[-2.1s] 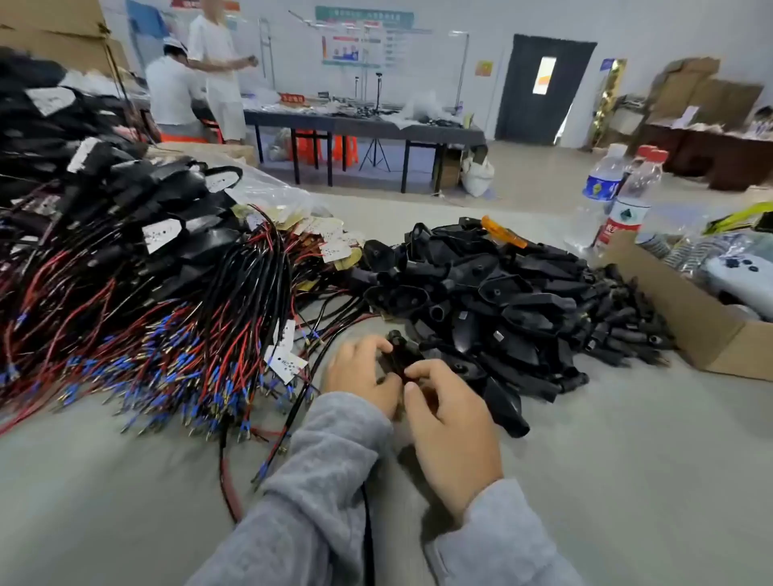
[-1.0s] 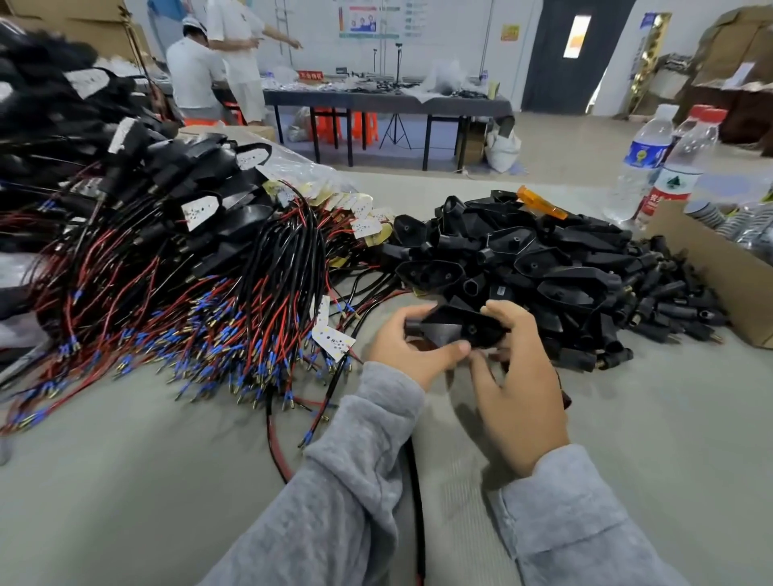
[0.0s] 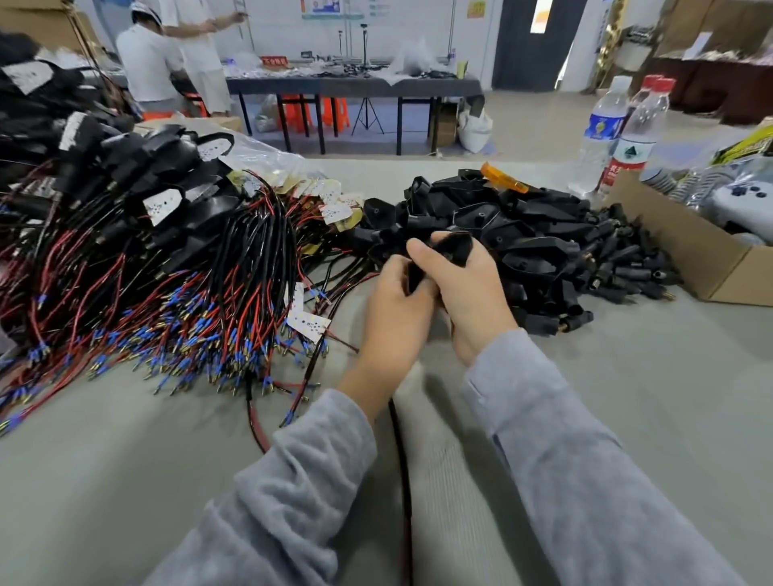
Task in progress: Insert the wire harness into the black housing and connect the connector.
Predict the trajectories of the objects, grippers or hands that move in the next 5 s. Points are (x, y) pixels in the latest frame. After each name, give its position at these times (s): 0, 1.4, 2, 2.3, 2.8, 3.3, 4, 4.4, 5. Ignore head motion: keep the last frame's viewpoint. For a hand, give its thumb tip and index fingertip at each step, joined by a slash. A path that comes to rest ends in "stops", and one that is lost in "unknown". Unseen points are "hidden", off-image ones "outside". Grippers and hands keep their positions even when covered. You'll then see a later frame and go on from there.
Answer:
black plastic housing: (442, 254) (265, 275) (289, 287) (288, 287) (285, 287) (300, 287) (445, 321) (440, 329) (427, 313)
wire harness with LED board: hidden hidden (364, 244) (364, 278) (371, 272) (377, 267) (492, 359) (504, 293) (482, 280)
left hand: (432, 275)/(433, 271) (267, 265)/(268, 266) (293, 275)/(290, 268) (288, 276)/(283, 266) (287, 275)/(278, 261) (305, 277)/(306, 271) (460, 316)/(479, 317) (459, 327)/(468, 331) (441, 319)/(446, 286)
right hand: (414, 258)/(416, 266) (342, 243)/(307, 254) (406, 242)/(397, 272) (389, 256)/(398, 278) (300, 243)/(294, 234) (404, 228)/(407, 202) (489, 283)/(476, 268) (533, 266)/(535, 263) (470, 286)/(456, 309)

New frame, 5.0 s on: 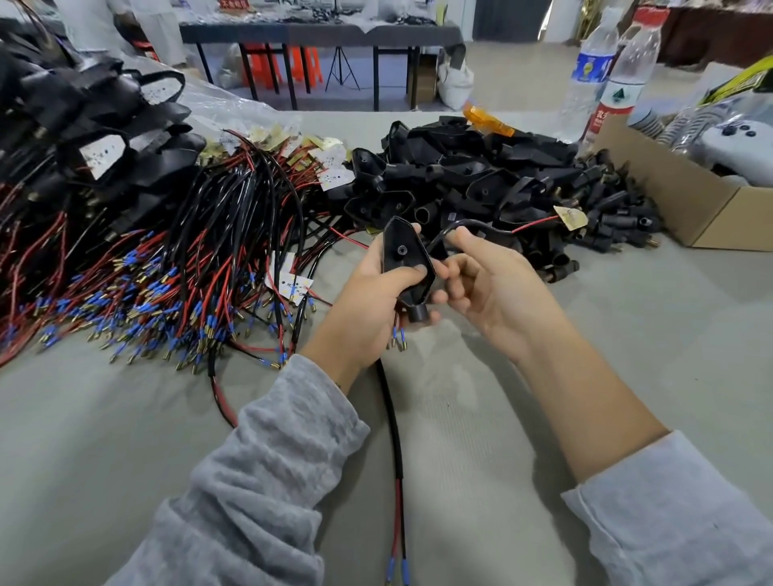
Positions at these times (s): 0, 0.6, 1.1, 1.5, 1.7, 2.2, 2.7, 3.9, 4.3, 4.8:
black plastic housing: (407, 262) (388, 250) (384, 251) (416, 256) (421, 252) (416, 251) (420, 252) (408, 235) (434, 249) (434, 239)
wire harness with LED board: (465, 225) (490, 238) (544, 205) (522, 224) (519, 227) (511, 239) (508, 253) (475, 229) (496, 227) (444, 264)
left hand: (422, 269)/(427, 233) (391, 237)/(408, 232) (367, 238)/(392, 240) (406, 238)/(415, 248) (412, 240)/(428, 246) (401, 234)/(419, 246) (401, 243)/(420, 238) (399, 260)/(407, 250) (418, 274)/(433, 255) (431, 283)/(446, 257)
right hand: (453, 231)/(438, 256) (453, 241)/(440, 243) (488, 216)/(485, 214) (456, 240)/(448, 230) (455, 248)/(446, 240) (442, 237)/(428, 281) (450, 260)/(469, 299) (465, 218)/(457, 227) (508, 210)/(492, 231) (433, 259)/(434, 277)

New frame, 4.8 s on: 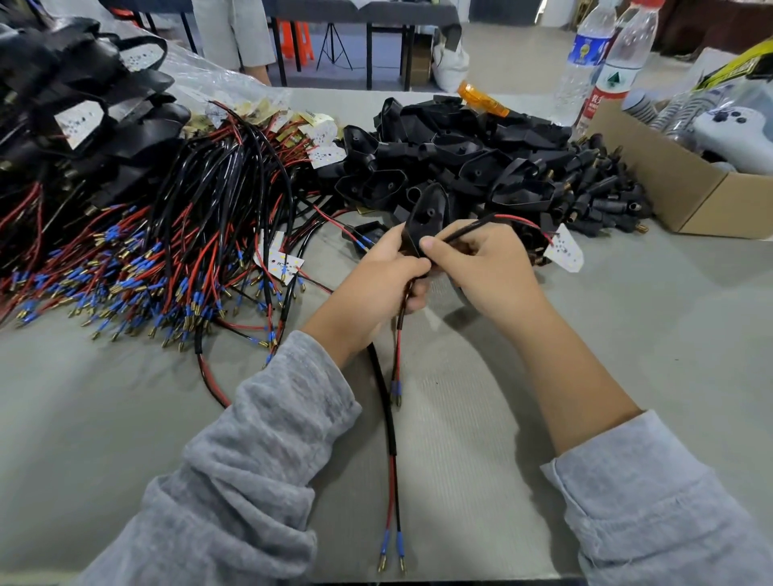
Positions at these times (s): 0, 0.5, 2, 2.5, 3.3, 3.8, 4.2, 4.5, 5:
black plastic housing: (425, 219) (423, 213) (435, 224) (437, 226) (420, 233) (422, 231) (427, 231) (420, 239) (343, 209)
wire harness with LED board: (435, 244) (405, 259) (442, 361) (456, 380) (464, 393) (461, 391) (462, 393) (465, 396) (444, 357)
left hand: (422, 263)/(438, 237) (407, 244)/(423, 242) (441, 269)/(444, 253) (440, 268)/(452, 254) (418, 263)/(438, 244) (423, 253)/(444, 240) (428, 256)/(444, 238) (424, 239)/(439, 235) (336, 203)/(351, 202)
right hand: (424, 239)/(424, 257) (500, 188)/(487, 202) (451, 212)/(452, 206) (452, 214)/(445, 226) (428, 228)/(432, 236) (436, 226)/(452, 183) (436, 226)/(446, 190) (429, 232)/(420, 224) (388, 285)/(385, 279)

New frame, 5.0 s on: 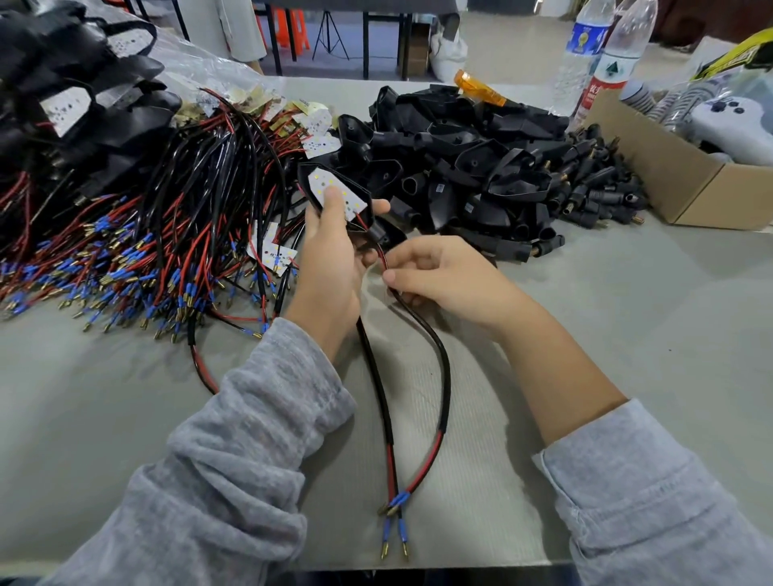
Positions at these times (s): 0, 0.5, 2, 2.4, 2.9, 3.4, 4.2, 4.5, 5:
black plastic housing: (337, 199) (296, 206) (427, 366) (424, 365) (423, 368) (424, 370) (428, 382) stops
wire harness with LED board: (440, 348) (459, 236) (392, 242) (373, 256) (367, 255) (359, 247) (357, 249) (355, 250) (358, 267)
black cylindrical connector: hidden hidden hidden hidden hidden hidden hidden (545, 226) (471, 211)
black plastic housing: hidden hidden hidden hidden hidden (577, 190) (640, 226) stops
left hand: (330, 193)/(346, 192) (312, 201)/(288, 185) (391, 219)/(403, 225) (381, 219)/(403, 225) (379, 223)/(392, 229) (370, 212)/(381, 214) (355, 215)/(370, 218) (354, 217)/(369, 220) (368, 217)/(396, 201)
right hand: (383, 276)/(380, 270) (438, 236)/(422, 231) (413, 249)/(406, 241) (528, 222)/(530, 202) (530, 229)/(541, 222) (595, 206)/(606, 193) (540, 259)/(530, 233) (533, 238)/(529, 225) (459, 217)/(465, 197)

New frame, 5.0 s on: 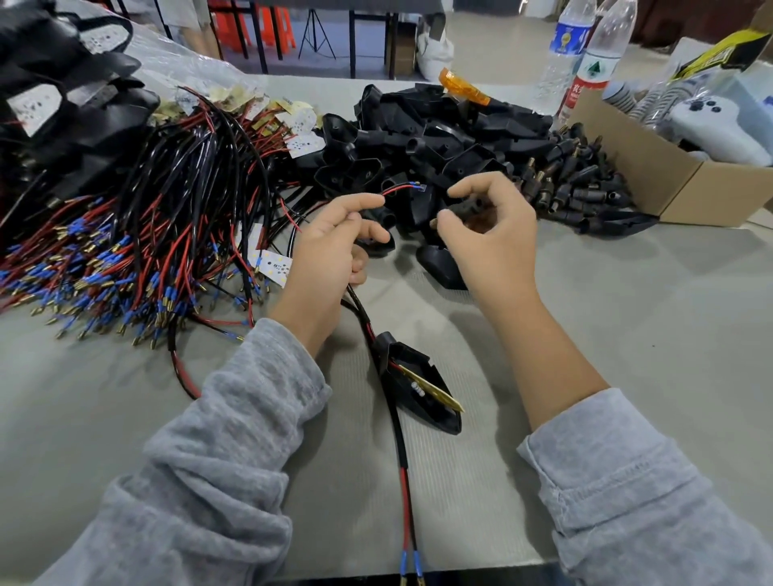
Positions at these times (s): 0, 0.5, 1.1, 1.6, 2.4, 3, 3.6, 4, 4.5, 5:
black plastic housing: (419, 385) (420, 389) (424, 393) (426, 407) (421, 435) (419, 446) (421, 448) (422, 491) (422, 491) (428, 487)
wire harness with LED board: (344, 268) (357, 289) (358, 268) (376, 268) (459, 302) (459, 312) (461, 313) (454, 322) (448, 312) (459, 322)
black cylindrical connector: (457, 210) (412, 206) (379, 202) (398, 218) (372, 208) (371, 211) (367, 207) (401, 219) (388, 217) (374, 206)
left hand: (354, 217)/(381, 200) (400, 221)/(409, 210) (368, 205)/(397, 199) (390, 218)/(420, 222) (382, 216)/(376, 205) (379, 223)/(368, 203) (375, 219)/(368, 201) (412, 234)/(412, 206) (392, 227)/(397, 213) (379, 215)/(386, 199)
right hand: (444, 216)/(451, 196) (407, 238)/(423, 193) (424, 223)/(403, 224) (455, 189)/(422, 191) (446, 201)/(439, 211) (422, 214)/(423, 220) (426, 216)/(420, 220) (414, 231)/(404, 228) (435, 201)/(430, 203) (429, 209)/(422, 212)

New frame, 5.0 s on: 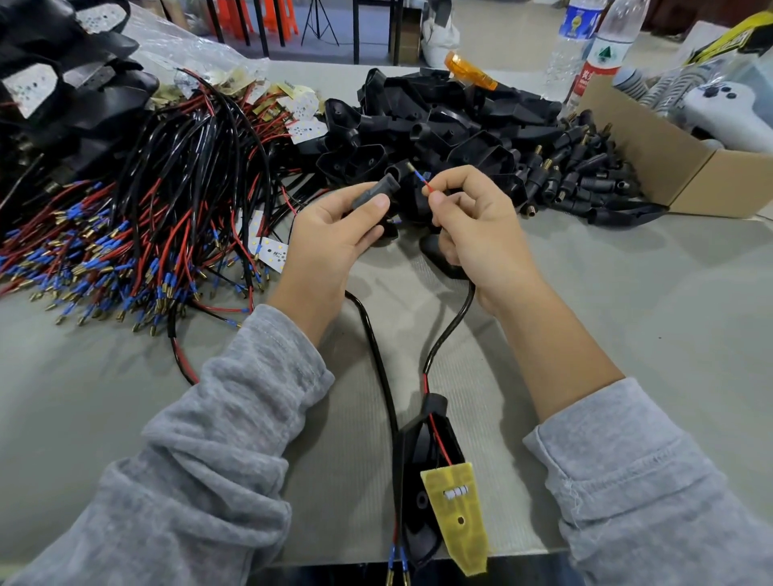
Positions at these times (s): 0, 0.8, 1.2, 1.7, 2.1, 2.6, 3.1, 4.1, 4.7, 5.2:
wire harness with LED board: (463, 312) (463, 307) (463, 307) (460, 306) (447, 305) (448, 308) (414, 296) (450, 305) stops
black cylindrical connector: (377, 192) (373, 199) (376, 203) (373, 196) (377, 197) (368, 208) (329, 203) (351, 205) (379, 202) (383, 204)
left hand: (382, 202)/(389, 186) (382, 215)/(373, 189) (385, 221)/(364, 200) (379, 205)/(371, 186) (385, 202)/(376, 186) (395, 218)/(373, 196) (361, 203)/(330, 194) (372, 211)/(356, 200) (386, 212)/(364, 192) (364, 206)/(382, 192)
right hand: (433, 196)/(426, 198) (437, 207)/(420, 205) (434, 209)/(418, 208) (439, 207)/(413, 198) (423, 222)/(413, 189) (418, 224)/(424, 177) (391, 231)/(403, 229) (405, 222)/(398, 225) (419, 211)/(410, 208) (415, 214)/(427, 204)

